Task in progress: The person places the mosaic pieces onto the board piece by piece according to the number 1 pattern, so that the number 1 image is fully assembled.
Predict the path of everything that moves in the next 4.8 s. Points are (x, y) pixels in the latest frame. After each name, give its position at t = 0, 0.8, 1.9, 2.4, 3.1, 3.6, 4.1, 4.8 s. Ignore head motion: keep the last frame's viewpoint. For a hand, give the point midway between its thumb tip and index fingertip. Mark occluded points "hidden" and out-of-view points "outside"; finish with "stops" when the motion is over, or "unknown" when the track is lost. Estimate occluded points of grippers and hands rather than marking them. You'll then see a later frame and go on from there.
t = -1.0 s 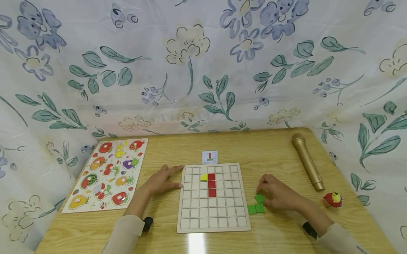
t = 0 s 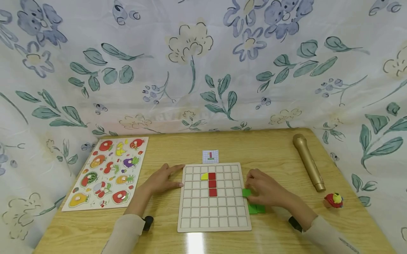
green square mosaic tile: (247, 193) (225, 196) (209, 201) (204, 201) stops
right hand: (243, 195) (223, 198) (209, 202) (204, 203) (202, 203) (220, 196) (243, 204) (256, 212)

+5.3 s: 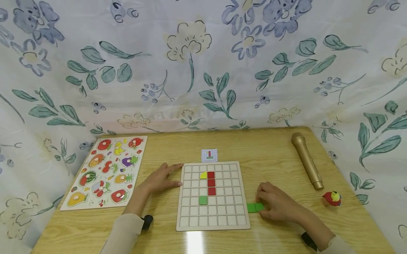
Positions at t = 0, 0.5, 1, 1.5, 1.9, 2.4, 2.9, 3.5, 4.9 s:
green square mosaic tile: (259, 207) (259, 204) (255, 203) (245, 201) (238, 200) (228, 199) (216, 200) (212, 200) (212, 200)
right hand: (255, 210) (255, 207) (251, 205) (241, 203) (233, 202) (223, 202) (212, 202) (208, 202) (236, 200)

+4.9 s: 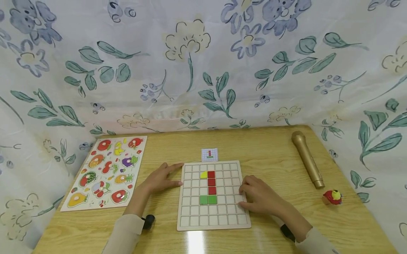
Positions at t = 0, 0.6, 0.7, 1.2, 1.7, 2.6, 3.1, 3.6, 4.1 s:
green square mosaic tile: (251, 207) (251, 207) (251, 207) (252, 207) (252, 207) (247, 203) (237, 200) (226, 199) (221, 199)
right hand: (236, 200) (246, 207) (247, 208) (248, 209) (249, 210) (244, 205) (233, 202) (223, 201) (219, 200)

